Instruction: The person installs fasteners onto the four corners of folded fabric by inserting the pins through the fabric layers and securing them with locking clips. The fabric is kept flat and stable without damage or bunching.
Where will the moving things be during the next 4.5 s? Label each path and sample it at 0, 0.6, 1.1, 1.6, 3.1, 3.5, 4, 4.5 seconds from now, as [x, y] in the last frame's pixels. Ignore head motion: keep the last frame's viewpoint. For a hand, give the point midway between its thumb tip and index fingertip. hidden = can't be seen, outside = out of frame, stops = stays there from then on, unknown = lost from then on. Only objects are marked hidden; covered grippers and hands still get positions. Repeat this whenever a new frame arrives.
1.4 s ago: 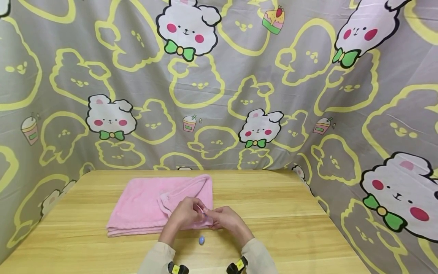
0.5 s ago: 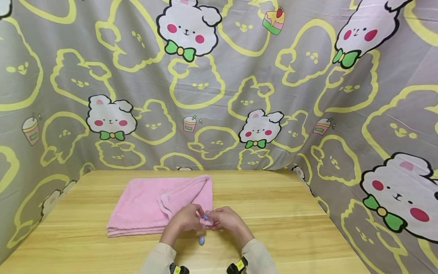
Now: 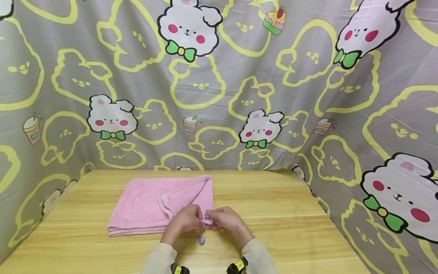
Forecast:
left hand: [201, 226] [200, 223] [200, 217] [187, 200] [167, 203] [169, 203] [169, 202] [199, 215]

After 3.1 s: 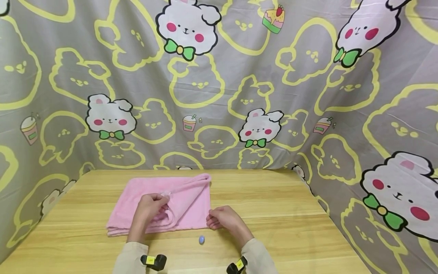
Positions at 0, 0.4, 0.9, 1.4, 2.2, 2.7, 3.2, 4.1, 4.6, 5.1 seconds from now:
left hand: [167, 202] [168, 202] [168, 201] [199, 214] [202, 225] [204, 221] [202, 216] [200, 214] stops
right hand: [207, 218] [207, 218] [208, 218] [207, 218] [207, 218] [206, 219] [205, 215] [224, 207] [222, 212] [223, 220]

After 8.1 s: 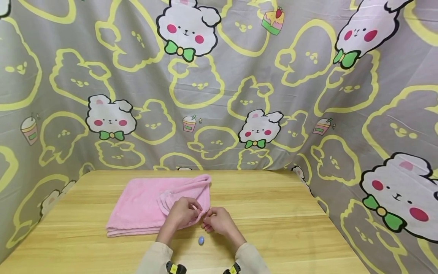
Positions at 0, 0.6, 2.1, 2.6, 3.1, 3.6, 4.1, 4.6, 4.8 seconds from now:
blue round fastener: [201, 241] [201, 241] [201, 241] [201, 241] [201, 241] [200, 232] [198, 224] [197, 216] [197, 215]
left hand: [199, 215] [200, 219] [198, 222] [196, 224] [198, 238] [201, 242] [198, 237] [196, 221] [196, 220]

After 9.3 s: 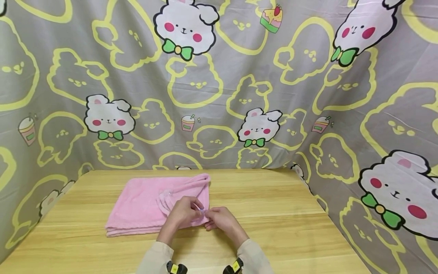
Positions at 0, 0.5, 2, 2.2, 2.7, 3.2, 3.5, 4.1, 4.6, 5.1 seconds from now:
left hand: [200, 215] [201, 216] [200, 218] [200, 218] [168, 192] [159, 197] [170, 205] [184, 201] [201, 206] [198, 205]

